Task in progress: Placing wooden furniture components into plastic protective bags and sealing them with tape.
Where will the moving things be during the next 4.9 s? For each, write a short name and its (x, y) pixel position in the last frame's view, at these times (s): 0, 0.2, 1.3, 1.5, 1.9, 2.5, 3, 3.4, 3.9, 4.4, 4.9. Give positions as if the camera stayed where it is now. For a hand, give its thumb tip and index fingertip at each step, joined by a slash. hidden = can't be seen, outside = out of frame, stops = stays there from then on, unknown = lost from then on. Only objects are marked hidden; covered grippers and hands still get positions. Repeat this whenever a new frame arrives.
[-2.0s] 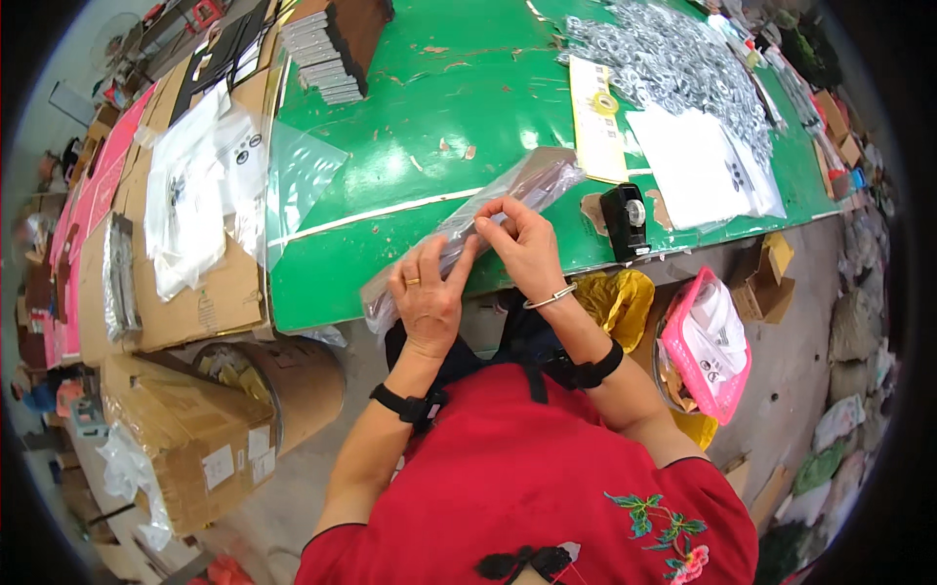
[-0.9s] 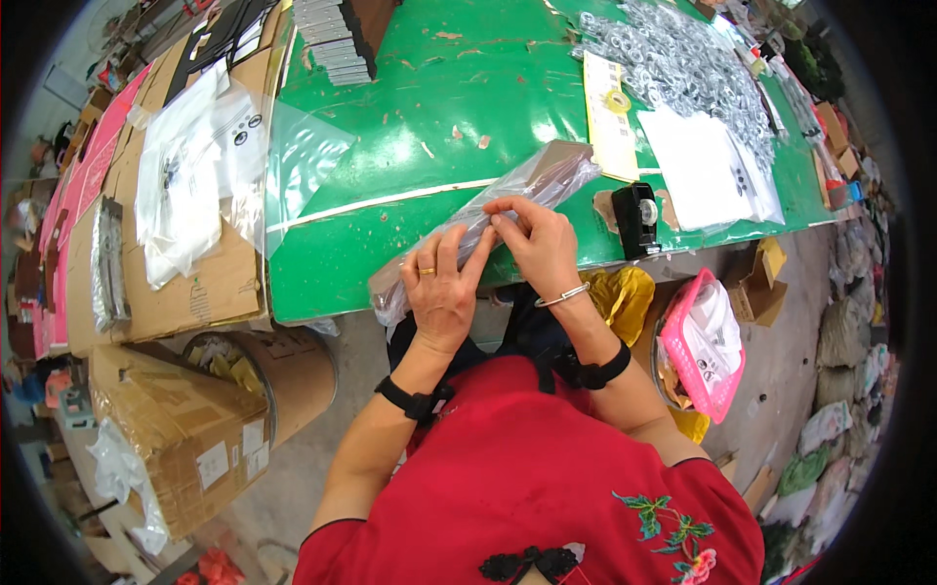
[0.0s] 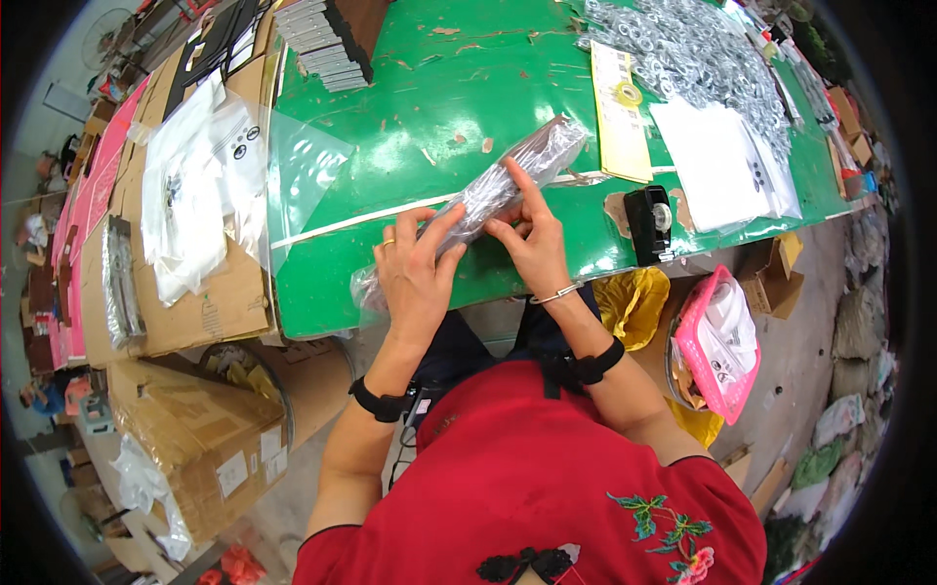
plastic-wrapped bundle of wooden boards: (477, 203) (478, 201) (462, 222) (463, 224) (464, 225) (470, 224) (474, 207) (496, 184) (491, 184) stops
left hand: (459, 252)/(458, 211) (458, 251)/(458, 211) (405, 305)/(379, 286) (411, 309)/(387, 292) (392, 296)/(385, 301) (376, 289)/(359, 279) (411, 300)/(398, 260) (445, 300)/(424, 260) (439, 300)/(418, 262) stops
right hand: (491, 228)/(513, 162) (494, 228)/(511, 162) (485, 238)/(442, 193) (489, 238)/(445, 192) (491, 239)/(446, 191) (493, 237)/(456, 202) (500, 206)/(479, 183) (650, 247)/(675, 230) (644, 230)/(661, 221) (654, 275)/(656, 271) (645, 261)/(643, 267)

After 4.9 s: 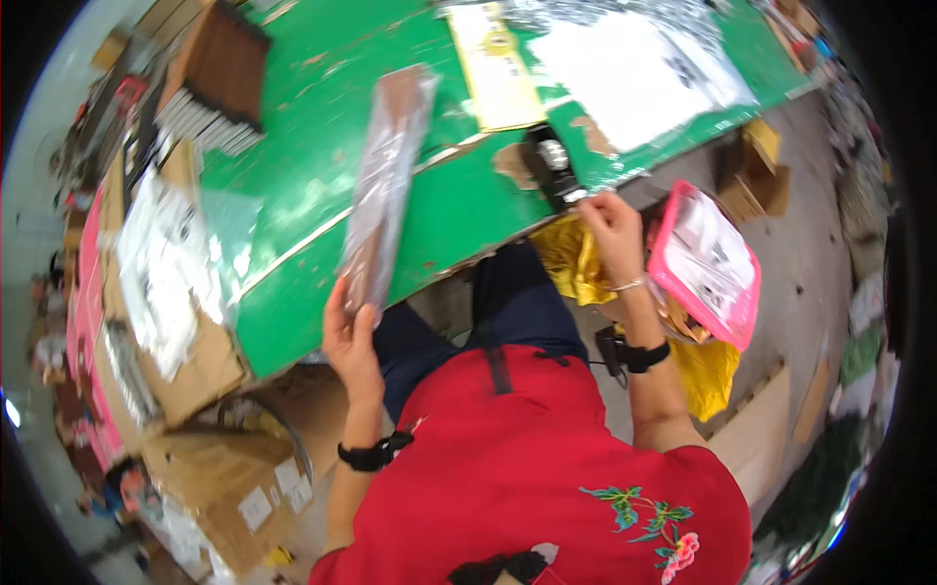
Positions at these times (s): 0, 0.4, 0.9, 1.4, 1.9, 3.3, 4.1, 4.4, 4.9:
plastic-wrapped bundle of wooden boards: (384, 186) (381, 186) (389, 186) (382, 188) (364, 197) (343, 202) (247, 345) (195, 340) (133, 305)
piece of clear tape: (580, 200) (578, 196) (418, 259) (391, 284) hidden hidden hidden hidden hidden
left hand: (367, 310)/(340, 282) (366, 304)/(341, 274) (381, 297)/(353, 269) (393, 298)/(350, 266) (369, 295)/(353, 264) (385, 298)/(321, 263) (179, 478)/(193, 410) (147, 469)/(116, 456) (182, 368)/(138, 357)
right hand: (578, 206)/(581, 212) (575, 205)/(575, 210) (426, 264)/(430, 263) (390, 278)/(405, 281) (394, 292)/(397, 264) (381, 216)/(383, 193) (319, 313)/(284, 279) (241, 287)/(212, 262) (169, 294)/(135, 301)

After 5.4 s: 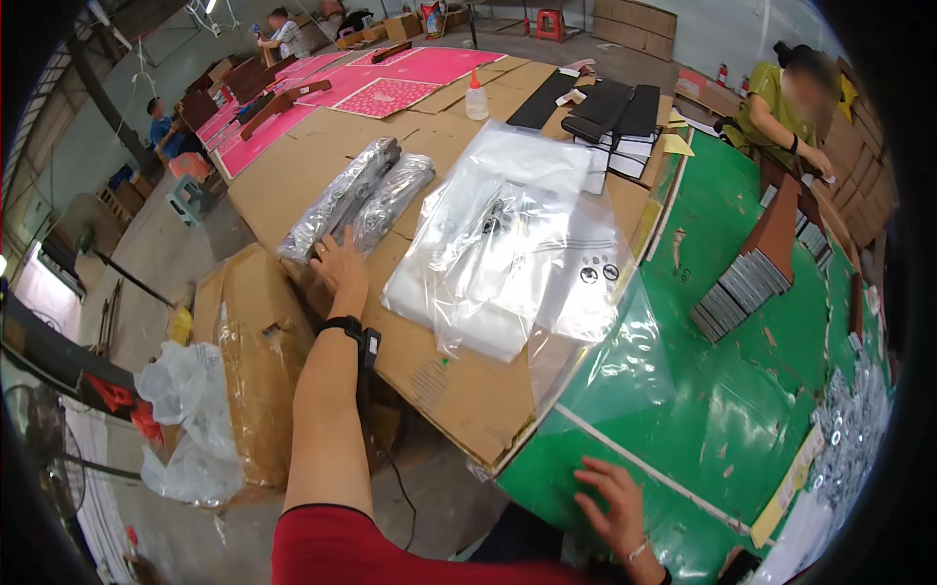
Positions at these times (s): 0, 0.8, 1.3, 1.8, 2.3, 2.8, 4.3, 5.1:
plastic-wrapped bundle of wooden boards: (385, 205) hidden hidden hidden (362, 216) stops
clear printed plastic bag: (454, 419) (454, 419) (454, 419) (449, 457) (441, 521) (576, 565) (672, 517) (682, 501)
left hand: (360, 254)/(347, 223) (360, 261)/(348, 245) (488, 451)/(489, 441) (501, 432)/(501, 426) (412, 509)/(420, 504) (518, 574)/(546, 562) (673, 456)/(691, 402) (699, 426)/(710, 396)
right hand: (580, 499)/(581, 477) (597, 495)/(594, 478) (602, 523)/(608, 496) (597, 547)/(607, 526) (550, 537)/(546, 517) (624, 527)/(591, 514) (758, 392)/(766, 354) (722, 220)/(775, 195)

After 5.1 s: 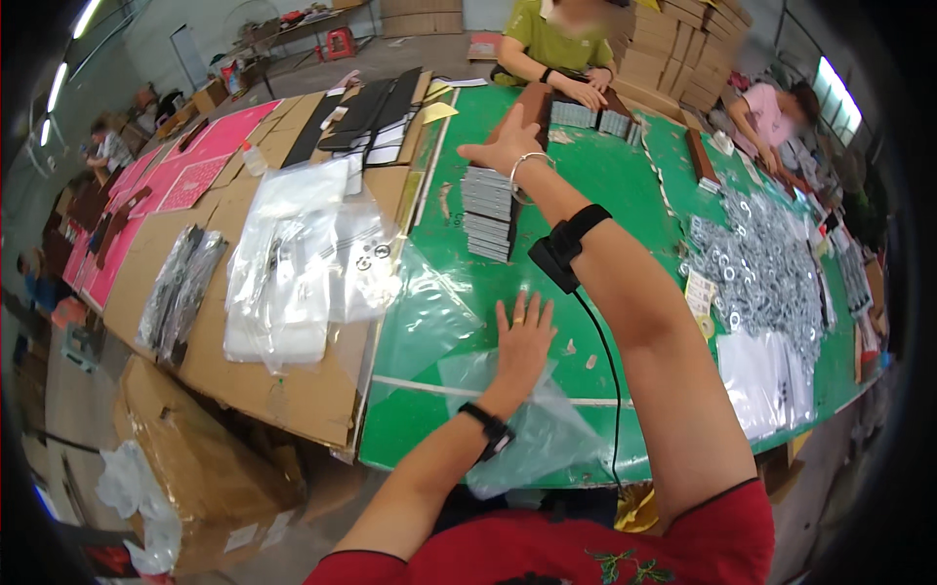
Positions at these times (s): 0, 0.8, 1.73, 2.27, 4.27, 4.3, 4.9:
clear printed plastic bag: (524, 424) (524, 424) (524, 424) (524, 424) (570, 369) (571, 360) (558, 356)
brown wooden board: (512, 127) (523, 122) (528, 121) (636, 167) (522, 362) (529, 355) (552, 381)
brown wooden board: hidden hidden hidden (628, 199) (549, 438) stops
brown wooden board: hidden hidden hidden (632, 183) (532, 384) (538, 378) (556, 399)
left hand: (553, 334)/(547, 304) (531, 438)/(541, 408) (541, 432)/(548, 401) (550, 408)/(558, 374) (523, 441)/(524, 435) (526, 432)/(526, 426) (505, 387)/(504, 373)
right hand: (465, 153)/(523, 103) (475, 150)/(539, 106) (488, 152)/(543, 102) (654, 234)/(659, 163) (602, 445)/(601, 364) (606, 447)/(608, 364) (617, 465)/(621, 392)

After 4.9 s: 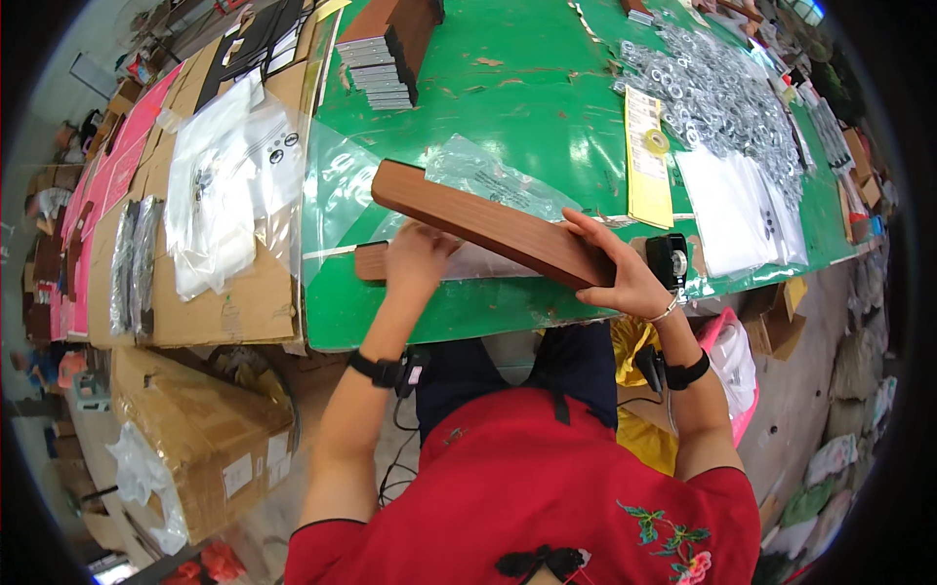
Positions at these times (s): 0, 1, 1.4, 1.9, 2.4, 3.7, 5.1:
clear printed plastic bag: (483, 187) (473, 212) (473, 212) (473, 212) (489, 236) (468, 249) (468, 249)
brown wooden board: (495, 224) (469, 251) (466, 161) (611, 162) (638, 165) (455, 217) (455, 217)
brown wooden board: (492, 234) (469, 262) (482, 247) (483, 281) (483, 218) hidden hidden
left hand: (444, 240)/(441, 226) (441, 318)/(440, 313) (467, 289)/(477, 251) (456, 316)/(467, 269) (447, 238)/(457, 222) (439, 252)/(456, 183) (642, 188)/(635, 184)
right hand: (584, 302)/(566, 213) (556, 275)/(510, 226) (564, 250)/(553, 161) (647, 296)/(651, 210) (662, 281)/(656, 208) (652, 204)/(658, 201) (640, 213)/(635, 195)

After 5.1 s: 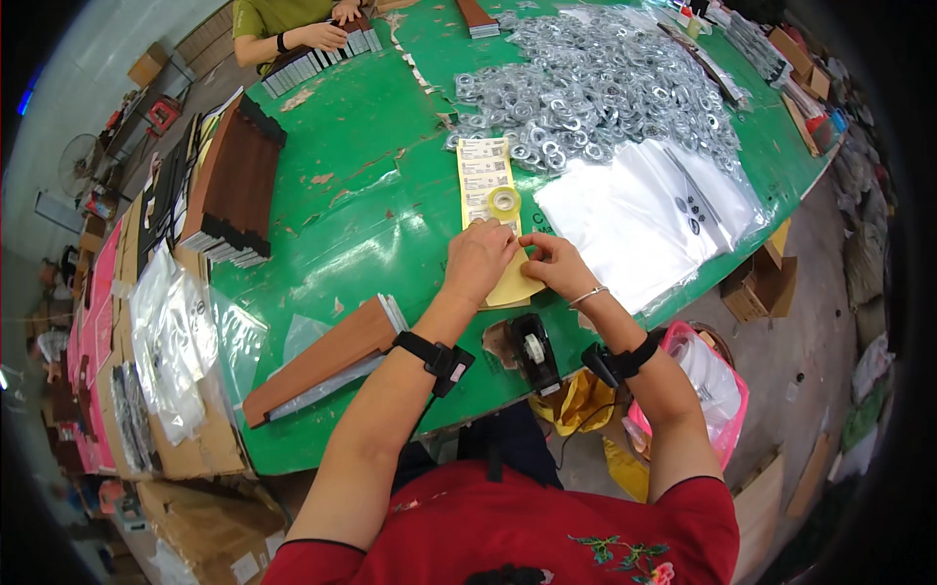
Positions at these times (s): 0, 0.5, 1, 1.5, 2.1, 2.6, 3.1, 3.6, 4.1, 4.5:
clear printed plastic bag: (315, 351) (315, 351) (315, 351) (315, 351) (315, 351) (315, 351) (274, 350) (318, 352) (327, 385) (327, 385)
brown wooden board: (324, 357) (324, 357) (324, 357) (324, 357) (320, 367) (317, 357) (308, 380) (351, 388) (313, 368) (313, 375)
white barcode label: (501, 230) (504, 226) (437, 342) (326, 382) (330, 361) (330, 347) (338, 369) (373, 371) (331, 356) (328, 366)
left hand: (514, 245)/(506, 243) (490, 224)/(489, 225) (421, 340)/(415, 327) (328, 376)/(300, 342) (321, 363)/(308, 339) (367, 462)/(369, 452) (450, 517)/(460, 520) (398, 487)/(407, 490) (373, 537)/(380, 537) (358, 553)/(362, 552)
right hand: (524, 270)/(517, 249) (531, 271)/(519, 251) (455, 349)/(434, 344) (341, 367)/(359, 375) (359, 341)/(369, 334) (393, 389)/(375, 360) (390, 367)/(377, 357) (354, 331)/(349, 314) (372, 378)/(364, 360) (432, 541)/(424, 513)

